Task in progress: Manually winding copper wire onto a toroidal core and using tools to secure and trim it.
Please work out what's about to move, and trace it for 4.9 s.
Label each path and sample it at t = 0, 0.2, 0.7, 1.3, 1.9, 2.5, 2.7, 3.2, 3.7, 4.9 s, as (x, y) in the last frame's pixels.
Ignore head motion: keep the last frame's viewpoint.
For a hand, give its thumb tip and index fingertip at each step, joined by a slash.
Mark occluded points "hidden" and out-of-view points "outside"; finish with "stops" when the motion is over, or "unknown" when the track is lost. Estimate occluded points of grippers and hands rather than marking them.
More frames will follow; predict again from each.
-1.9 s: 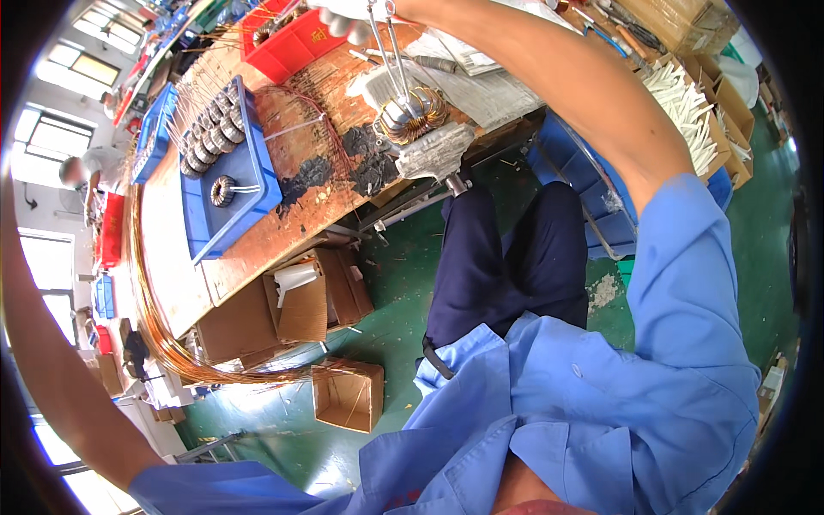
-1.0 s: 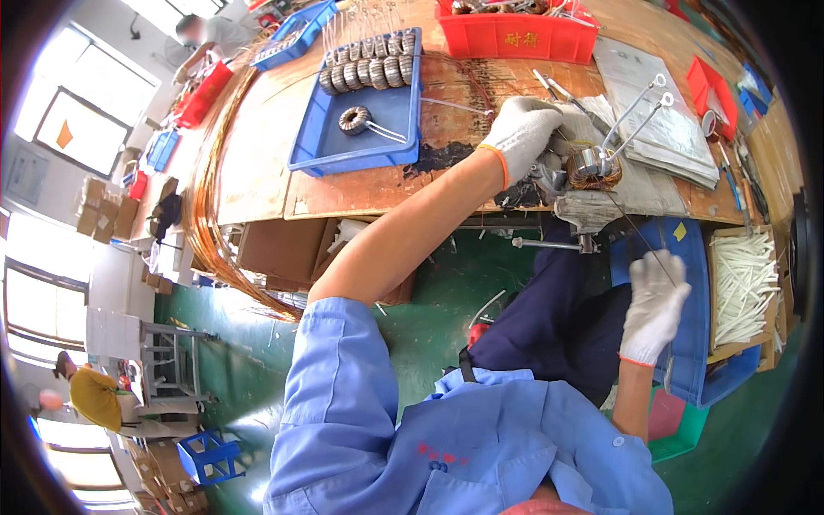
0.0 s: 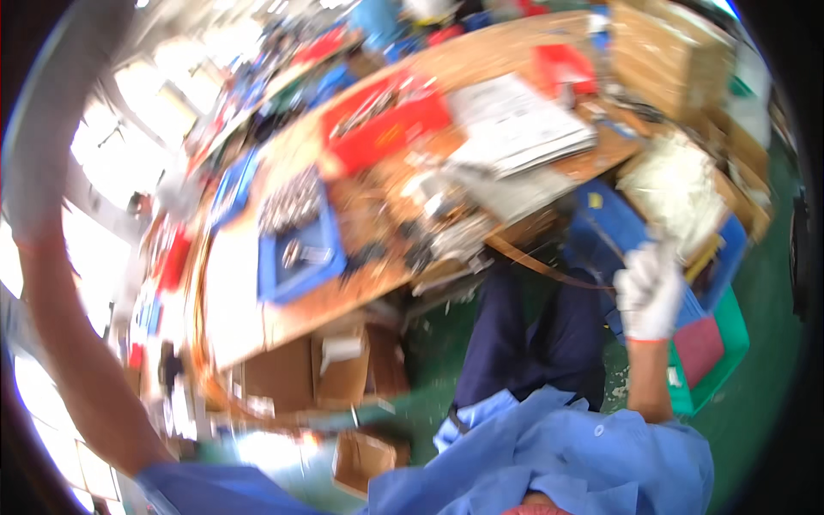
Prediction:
toroidal core with copper windings: (444, 206) (444, 206) (444, 206) (444, 206) (444, 206) (444, 206) (444, 206) (448, 207) (451, 206) (459, 220)
long strand of copper wire: (547, 270) (531, 295) (514, 304) (568, 306) (528, 315) (532, 240) (540, 281) (538, 280) (463, 363) hidden
right hand: (677, 239)/(653, 229) (614, 241)/(585, 231) (593, 258)/(568, 270) (559, 353)/(538, 367) (626, 309)/(603, 333) (703, 407)/(708, 394) (680, 445)/(686, 434) (582, 281)/(570, 278) (425, 302)/(428, 291) unknown

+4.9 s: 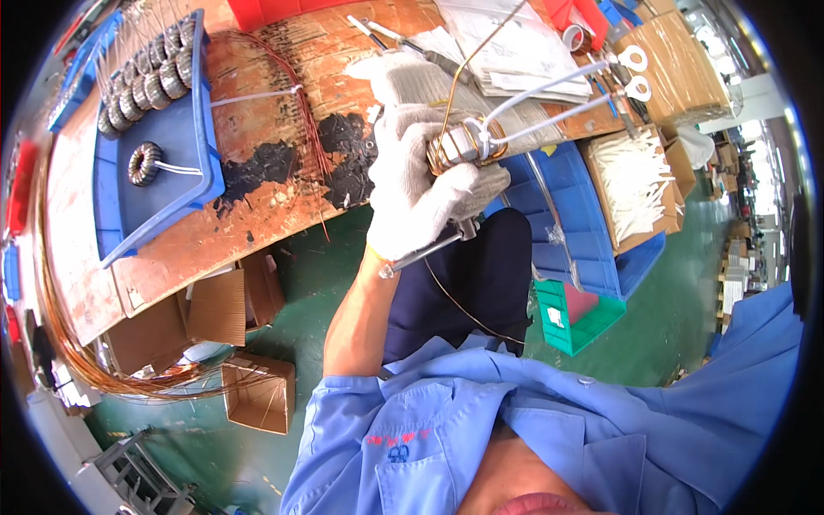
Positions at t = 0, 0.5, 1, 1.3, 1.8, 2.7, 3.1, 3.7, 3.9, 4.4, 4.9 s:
toroidal core with copper windings: (463, 145) (463, 136) (462, 133) (463, 136) (463, 141) (453, 132) (454, 141) (462, 144) stops
long strand of copper wire: hidden (406, 83) (458, 319) (450, 330) (419, 97) (257, 30) (257, 30) (257, 30) (257, 30) (439, 267) (416, 241)
metal hook tool with dark handle: (425, 53) (425, 53) (425, 53) (425, 53) (425, 53) (425, 53) (425, 53) (425, 53) (425, 53) (518, 120) (483, 207)
metal vise handle: (425, 252) (425, 252) (425, 252) (425, 252) (425, 252) (405, 230) (453, 215) (476, 219) stops
left hand: (476, 173)/(453, 134) (462, 159)/(449, 120) (476, 146)/(444, 115) (472, 150)/(460, 129) (475, 153)/(455, 118) (388, 109)/(398, 105) (393, 120)/(402, 112) (393, 116)/(412, 115) (406, 112)/(428, 115) (401, 82)/(409, 77) (395, 6)/(382, 20)

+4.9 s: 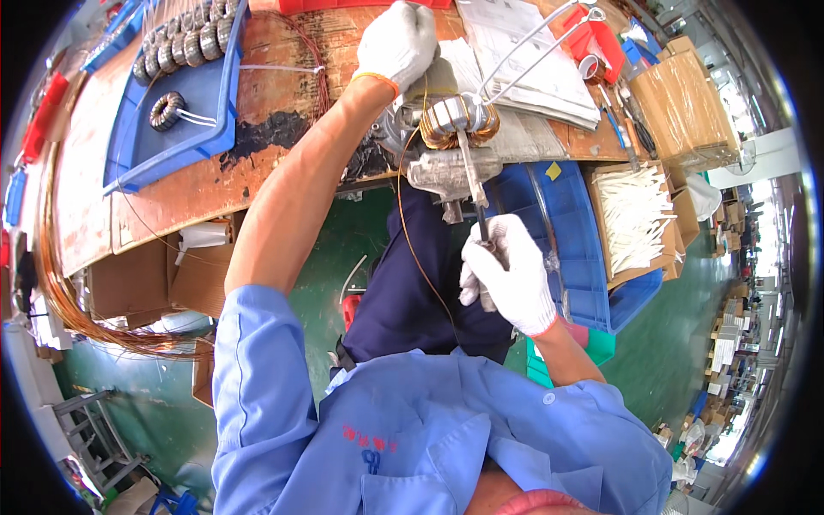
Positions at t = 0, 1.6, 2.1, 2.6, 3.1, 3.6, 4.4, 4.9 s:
long strand of copper wire: (409, 238) (471, 292) (453, 352) (326, 280) (254, 252) (446, 373) (167, 281) (446, 306)
metal hook tool with dark handle: (476, 196) (517, 404) (508, 336) (482, 216) (478, 175) (490, 421) (466, 150) (486, 380)
left hand: (423, 8)/(411, 20) (403, 181)/(403, 213) (444, 182)/(421, 156) outside/(332, 11) outside/(389, 11) (336, 108)/(305, 64) outside (357, 99)/(307, 56)
right hand: (475, 249)/(478, 238) (523, 451)/(529, 442) (523, 468)/(530, 469) (476, 265)/(467, 273) (474, 222)/(489, 215) (502, 465)/(512, 455) (464, 201)/(466, 224) (495, 439)/(500, 431)

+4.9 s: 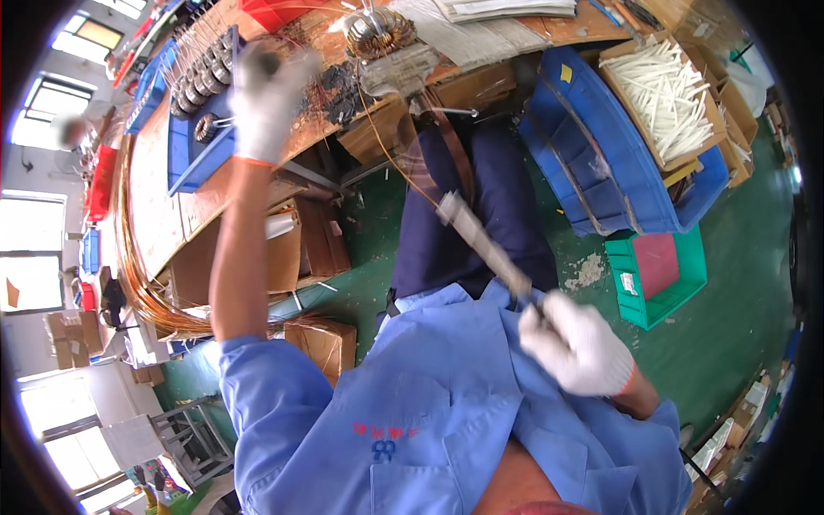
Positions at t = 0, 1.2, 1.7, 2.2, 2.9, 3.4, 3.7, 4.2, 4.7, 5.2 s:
long strand of copper wire: (415, 174) (391, 202) (239, 236) (398, 228) (349, 213) (444, 221) (645, 7) (373, 155) (412, 192) (354, 38)
metal hook tool with dark handle: (500, 264) (473, 327) (406, 80) (496, 295) (403, 65) (555, 301) (731, 292) (414, 86) (508, 268) (408, 79)
left hand: (318, 57)/(280, 47) (355, 53)/(310, 28) outside (292, 21)/(282, 29) outside outside outside/(478, 49) outside outside outside
right hand: (525, 342)/(532, 333) (516, 376)/(520, 362) (418, 130)/(429, 157) (518, 351)/(519, 348) (399, 100)/(408, 124) (564, 379)/(561, 370) (658, 365)/(652, 357) (428, 133)/(420, 159) (538, 334)/(539, 346) (415, 115)/(412, 138)

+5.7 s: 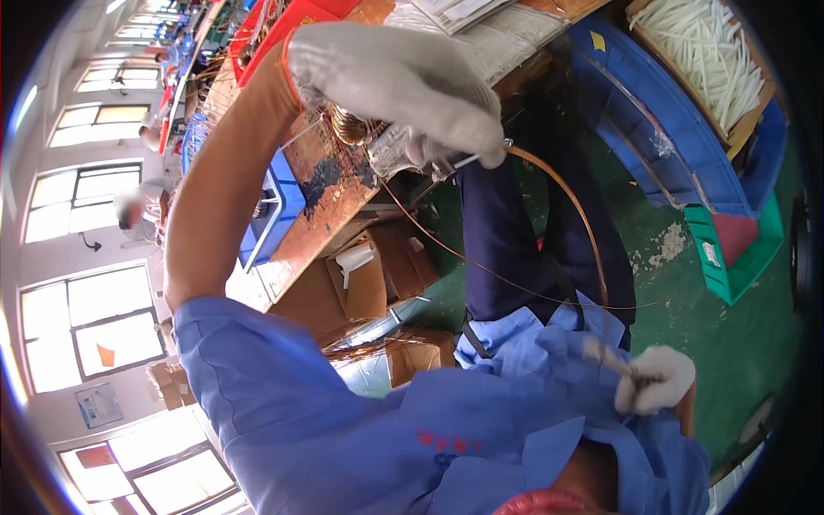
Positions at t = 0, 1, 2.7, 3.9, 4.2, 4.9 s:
long strand of copper wire: (573, 200) (357, 85) (435, 70) stops
metal hook tool with dark handle: (615, 364) (493, 245) (431, 36) (424, 69) stops
metal vise handle: (471, 158) (471, 158) (471, 158) (471, 158) (454, 161) (422, 193)
left hand: (482, 101)/(462, 93) outside/(366, 17) (378, 130)/(354, 94) (389, 129)/(365, 103) (393, 119)/(368, 91) (385, 114)/(362, 90)
right hand: (630, 393)/(624, 398) (525, 298)/(537, 317) (450, 59)/(458, 58) (509, 122)/(498, 113) (457, 132)/(472, 132) (397, 203)/(407, 196)

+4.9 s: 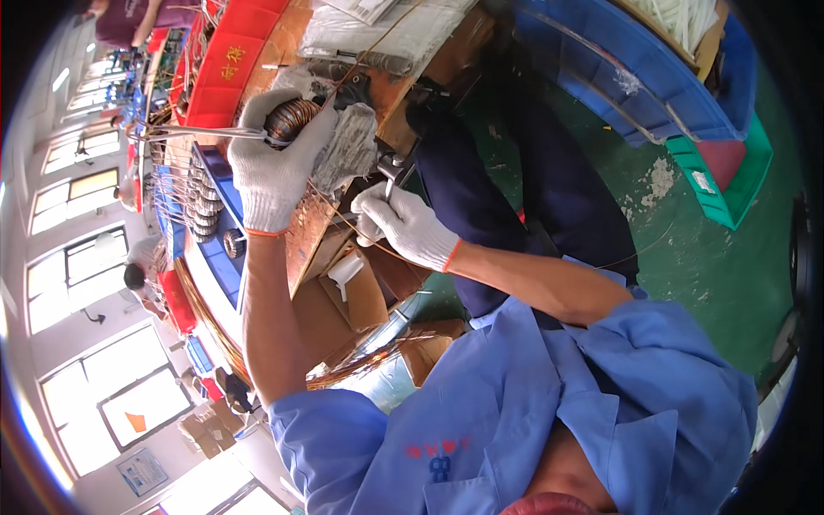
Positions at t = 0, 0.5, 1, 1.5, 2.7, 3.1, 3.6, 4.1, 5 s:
toroidal core with copper windings: (291, 122) (207, 148) (422, 362) hidden (306, 125) (292, 139) (288, 148) stops
long strand of copper wire: (367, 51) (279, 33) hidden hidden (220, 123) (221, 130) (473, 134) (193, 249) (328, 108)
metal hook tool with dark handle: (360, 59) (360, 59) hidden hidden hidden (331, 66) outside (478, 37) (311, 163)
metal vise handle: (389, 188) (433, 145) (433, 145) (433, 145) (426, 152) (418, 161) (418, 161) (418, 161) hidden
left hand: (327, 118)/(299, 99) (275, 122)/(246, 108) (437, 316)/(358, 226) (268, 128)/(264, 125) (282, 113)/(293, 110) (276, 118)/(274, 114) (419, 189)/(406, 195) (209, 233)/(254, 264) (221, 63)/(239, 67)
right hand: (365, 204)/(376, 194) (394, 301)/(379, 225) (461, 248)/(469, 218) (216, 217)/(207, 201) (440, 117)/(429, 121) (388, 64)/(370, 50) (642, 9)/outside unknown

